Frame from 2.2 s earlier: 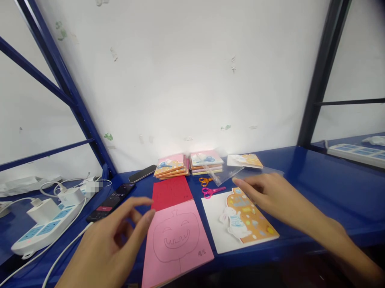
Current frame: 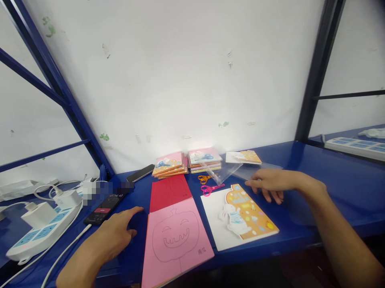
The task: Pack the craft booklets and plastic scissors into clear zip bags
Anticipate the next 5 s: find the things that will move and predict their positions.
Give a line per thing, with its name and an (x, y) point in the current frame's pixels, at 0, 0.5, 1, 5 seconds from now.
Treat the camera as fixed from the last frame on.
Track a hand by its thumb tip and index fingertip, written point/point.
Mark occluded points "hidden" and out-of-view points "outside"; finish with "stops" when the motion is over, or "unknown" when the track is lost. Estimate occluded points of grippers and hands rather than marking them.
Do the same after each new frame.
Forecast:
stack of pink craft sheets: (177, 240) (177, 240) (177, 240) (176, 228)
left hand: (131, 227)/(141, 209) (130, 228)/(141, 208) (131, 228)/(140, 207) (168, 286)/(196, 226)
right hand: (245, 184)/(257, 193) (246, 184)/(257, 193) (246, 184)/(256, 193) (235, 190)/(232, 188)

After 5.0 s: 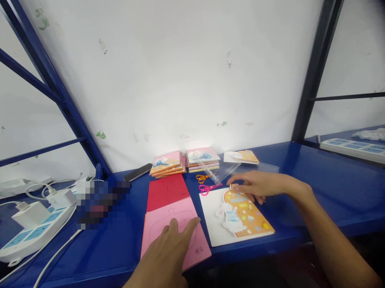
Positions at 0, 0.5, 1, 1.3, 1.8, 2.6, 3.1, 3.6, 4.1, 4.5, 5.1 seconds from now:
stack of pink craft sheets: (173, 228) (184, 233) (196, 237) (195, 237) (205, 235) (214, 235) (212, 225) (210, 215) (213, 210) (207, 190) (199, 187)
orange rabbit booklet cover: (239, 215) (248, 232) (253, 235) (253, 236) (258, 231) (253, 235) (239, 225) (229, 210) (233, 206) (227, 187) (218, 190)
left hand: (164, 286)/(193, 225) (186, 267)/(209, 230) (198, 272)/(221, 240) (190, 278)/(216, 238) (208, 272)/(229, 238) (221, 284)/(201, 221) (218, 256)/(208, 210) (218, 240)/(207, 210) (220, 234)/(206, 205) (194, 190)/(177, 173) unknown
right hand: (232, 190)/(229, 187) (246, 214)/(234, 198) (234, 193)/(242, 198) (233, 191)/(244, 196) (233, 190)/(246, 193) (236, 199)/(263, 213) (229, 203)/(240, 203) (230, 198)/(218, 200) (236, 205)/(224, 196) (234, 190)/(225, 185) (229, 201)/(221, 201)

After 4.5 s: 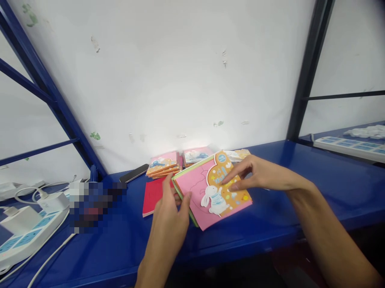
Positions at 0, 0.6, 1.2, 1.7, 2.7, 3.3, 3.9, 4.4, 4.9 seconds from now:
stack of pink craft sheets: (203, 190) (196, 188) (196, 189) (198, 191) (146, 175) (155, 178) (160, 179) (160, 180) (158, 182)
orange rabbit booklet cover: (223, 187) (215, 190) (216, 190) (218, 192) (174, 169) (182, 174) (186, 176) stops
clear plastic zip bag: (240, 169) (240, 169) (240, 169) (240, 169) (243, 174) (244, 196) (243, 198) (245, 201) (246, 214)
right hand: (230, 189)/(221, 185) (225, 201)/(218, 200) (228, 213)/(219, 212) (231, 217)/(222, 215) (257, 191)/(261, 192) (233, 197)/(217, 193) (219, 194)/(235, 195) (232, 195)/(238, 202) (232, 206)/(239, 209)

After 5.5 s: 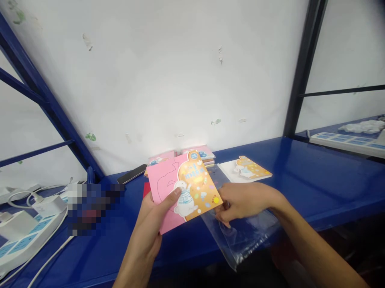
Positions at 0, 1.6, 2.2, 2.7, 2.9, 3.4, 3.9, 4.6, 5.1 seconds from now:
stack of pink craft sheets: (173, 190) (161, 187) (164, 188) (179, 203) (177, 205) (179, 214) (178, 213) (181, 211) (185, 213)
orange rabbit booklet cover: (195, 189) (184, 185) (189, 187) (199, 214) (196, 216) (198, 232) (197, 228) (200, 222) (206, 226)
clear plastic zip bag: (241, 228) hidden (241, 219) (246, 226) (247, 225) (246, 225) (245, 224) (246, 221) (247, 219)
left hand: (185, 185)/(177, 176) (175, 183)/(164, 174) (180, 184)/(169, 175) (192, 201)/(186, 194) (189, 204)/(184, 196) (192, 213)/(188, 203) (189, 212)/(188, 204) (191, 208)/(187, 195) (195, 209)/(188, 194)

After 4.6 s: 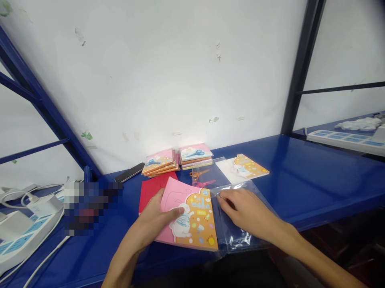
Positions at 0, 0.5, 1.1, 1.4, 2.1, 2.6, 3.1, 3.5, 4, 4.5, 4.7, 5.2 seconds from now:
stack of pink craft sheets: (177, 210) (181, 212) (182, 207) (183, 206) (184, 206) (185, 206) (186, 208) (185, 207) (183, 208) (187, 207) (188, 207) (192, 210)
orange rabbit booklet cover: (196, 221) (202, 224) (202, 218) (202, 217) (203, 217) (204, 217) (205, 219) (205, 218) (203, 218) (208, 217) (209, 216) (212, 218)
clear plastic zip bag: (242, 219) (243, 217) (246, 220) (247, 221) (248, 222) (248, 221) (246, 216) (246, 216) (244, 214) (247, 213) stops
left hand: (187, 207)/(183, 194) (191, 208)/(185, 193) (191, 203)/(183, 189) (191, 204)/(183, 189) (192, 204)/(185, 189) (194, 203)/(187, 190) (195, 204)/(188, 190) (193, 203)/(186, 191) (191, 203)/(185, 191) (194, 202)/(187, 190) (195, 201)/(188, 190) (198, 202)/(190, 191)
right hand: (221, 198)/(230, 212) (223, 194)/(231, 208) (220, 196)/(233, 211) (221, 197)/(231, 210) (220, 196)/(227, 210) (221, 198)/(231, 211) (224, 247)/(247, 240) (228, 258)/(245, 245) (226, 241)/(249, 243) (234, 259)/(255, 241) (236, 266)/(254, 242) (233, 264)/(253, 248)

